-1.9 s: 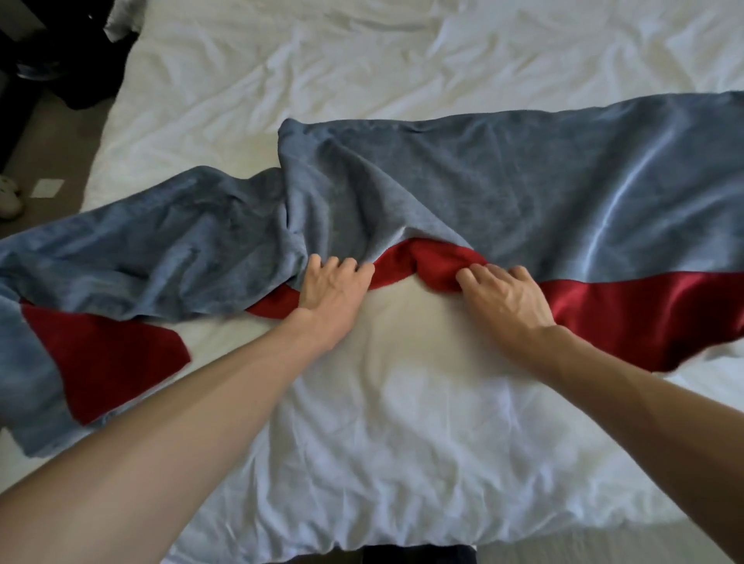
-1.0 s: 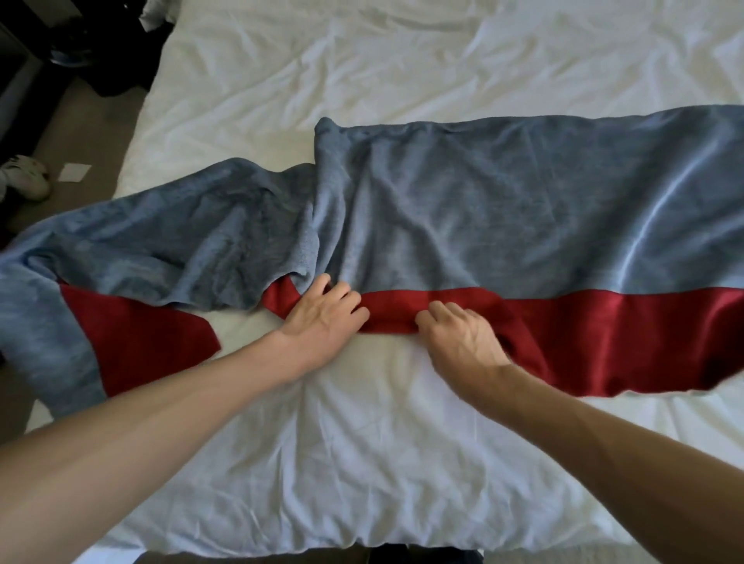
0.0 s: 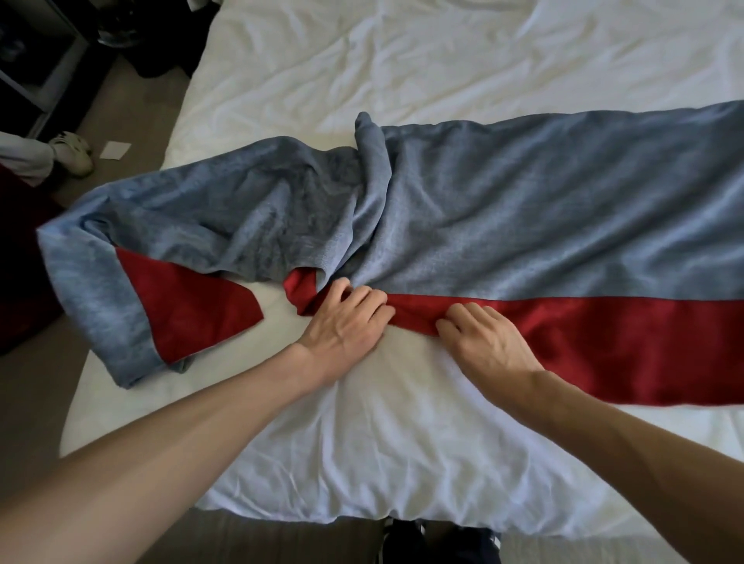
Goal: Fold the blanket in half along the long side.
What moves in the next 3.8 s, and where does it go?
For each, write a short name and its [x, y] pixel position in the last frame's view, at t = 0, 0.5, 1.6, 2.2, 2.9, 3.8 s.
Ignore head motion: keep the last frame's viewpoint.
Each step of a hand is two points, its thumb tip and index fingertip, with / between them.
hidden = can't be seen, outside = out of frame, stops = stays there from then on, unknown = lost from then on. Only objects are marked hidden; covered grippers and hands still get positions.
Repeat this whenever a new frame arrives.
blue-gray blanket with red stripe: [465, 223] [474, 222] [473, 221] [495, 221] [505, 220] [490, 241]
left hand: [378, 319]/[383, 317] [380, 298]/[392, 304] [418, 311]/[413, 291] [443, 317]/[455, 307] [463, 342]/[451, 336] [419, 367]/[421, 350]
right hand: [473, 348]/[456, 341] [502, 340]/[479, 319] [497, 313]/[484, 312] [561, 343]/[528, 318] [521, 330]/[523, 332] [459, 389]/[473, 374]

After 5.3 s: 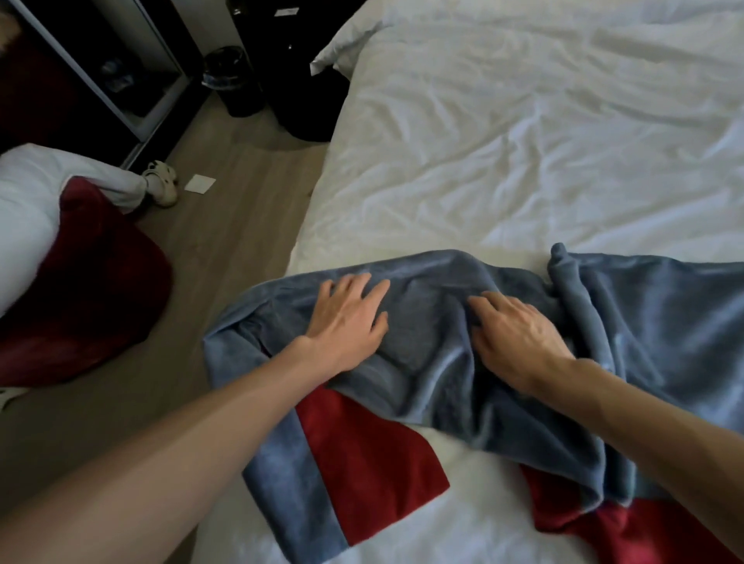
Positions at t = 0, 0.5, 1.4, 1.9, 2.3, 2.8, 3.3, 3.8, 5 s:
blue-gray blanket with red stripe: [558, 320] [521, 379] [443, 340] [494, 297] [503, 296] [501, 303] [480, 305] [468, 309] [348, 310]
left hand: [385, 310]/[384, 275] [355, 265]/[345, 270] [301, 237]/[299, 232] [328, 268]/[327, 254] [374, 386]/[370, 352] [324, 424]/[352, 360] [268, 409]/[298, 361] [255, 404]/[236, 363] [133, 412]/[137, 405]
right hand: [472, 324]/[469, 308] [451, 271]/[453, 265] [364, 248]/[363, 225] [394, 303]/[395, 287] [433, 392]/[422, 368] [407, 425]/[411, 394] [380, 409]/[376, 379] [286, 423]/[299, 409] [139, 501]/[151, 485]

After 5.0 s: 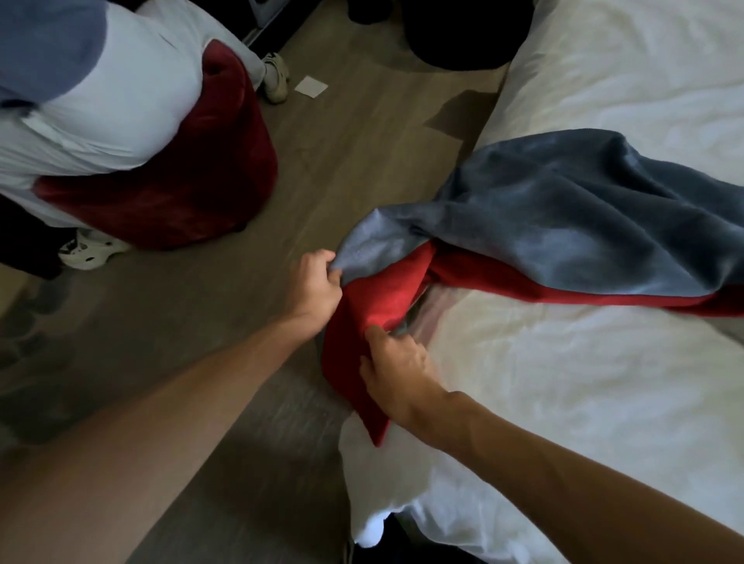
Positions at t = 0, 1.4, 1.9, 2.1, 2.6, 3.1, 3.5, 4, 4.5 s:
blue-gray blanket with red stripe: [593, 221] [592, 228] [711, 254] [711, 254] outside outside outside outside outside
left hand: [334, 271]/[335, 266] [382, 263]/[384, 253] [479, 258]/[480, 248] [522, 272]/[519, 260] [596, 325]/[596, 299] [604, 291]/[598, 296] [531, 296]/[544, 296] [480, 361]/[509, 338] [526, 444]/[533, 444]
right hand: [363, 352]/[369, 342] [391, 286]/[386, 267] [535, 307]/[531, 284] [589, 338]/[580, 310] [714, 373]/[701, 334] outside [740, 439]/[723, 427] [616, 512]/[596, 491] [601, 501]/[592, 514]

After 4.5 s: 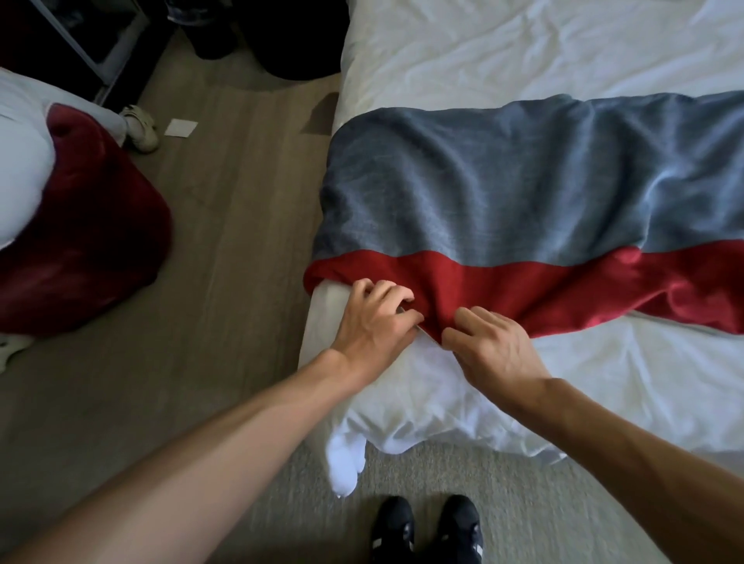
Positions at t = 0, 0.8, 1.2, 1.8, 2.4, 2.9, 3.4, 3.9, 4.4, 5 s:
blue-gray blanket with red stripe: [552, 215] [552, 218] [553, 218] [560, 221] [645, 210] [688, 211] [712, 224] [727, 223] outside outside
left hand: [410, 324]/[414, 321] [372, 337]/[364, 325] [350, 323]/[359, 315] [403, 341]/[394, 334] [626, 343]/[622, 336] [704, 337]/[713, 341] outside outside outside outside
right hand: [472, 341]/[463, 348] [488, 370]/[467, 360] [446, 352]/[436, 347] [446, 358]/[454, 354] [712, 362]/[703, 343] outside outside outside outside outside

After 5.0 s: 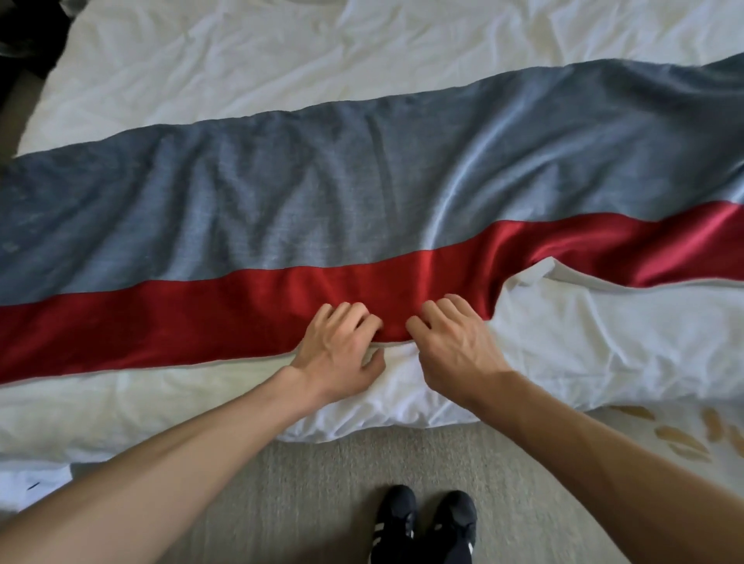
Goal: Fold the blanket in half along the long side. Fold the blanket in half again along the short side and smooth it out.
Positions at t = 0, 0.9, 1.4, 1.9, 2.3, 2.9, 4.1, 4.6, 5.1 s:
blue-gray blanket with red stripe: [355, 221] [449, 202] [457, 206] [501, 207] [553, 195] [585, 197] [713, 186] outside outside
left hand: [377, 349]/[370, 333] [558, 294]/[552, 284] [564, 336]/[568, 327] [645, 302]/[622, 292] [729, 300]/[709, 272] outside outside outside outside
right hand: [445, 345]/[430, 345] [656, 313]/[634, 300] [670, 338]/[653, 328] [690, 318]/[691, 310] outside outside outside outside outside

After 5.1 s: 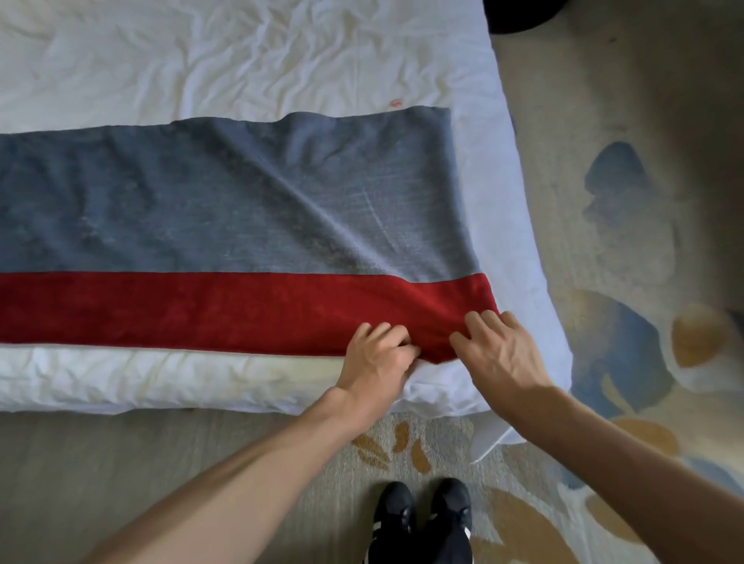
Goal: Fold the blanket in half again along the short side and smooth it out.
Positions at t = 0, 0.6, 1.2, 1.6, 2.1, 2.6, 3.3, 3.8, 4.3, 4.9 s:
blue-gray blanket with red stripe: [227, 233] [244, 229] [269, 220] [269, 220] [269, 220] [284, 210] [292, 202] [340, 214] [387, 207] [437, 222]
left hand: [406, 368]/[409, 368] [432, 309]/[414, 311] [484, 215]/[479, 219] [471, 184]/[455, 182] [438, 187]/[420, 191] [476, 227]/[449, 238] [497, 239]/[491, 241] [536, 244]/[533, 249] [600, 247]/[592, 247] [653, 274]/[649, 265]
right hand: [488, 355]/[477, 360] [463, 339]/[473, 333] [571, 238]/[560, 227] [534, 173]/[526, 168] [471, 143]/[457, 142] [470, 147]/[449, 151] [486, 140]/[481, 146] [530, 139]/[525, 147] [586, 140]/[580, 148] [626, 162]/[617, 171]

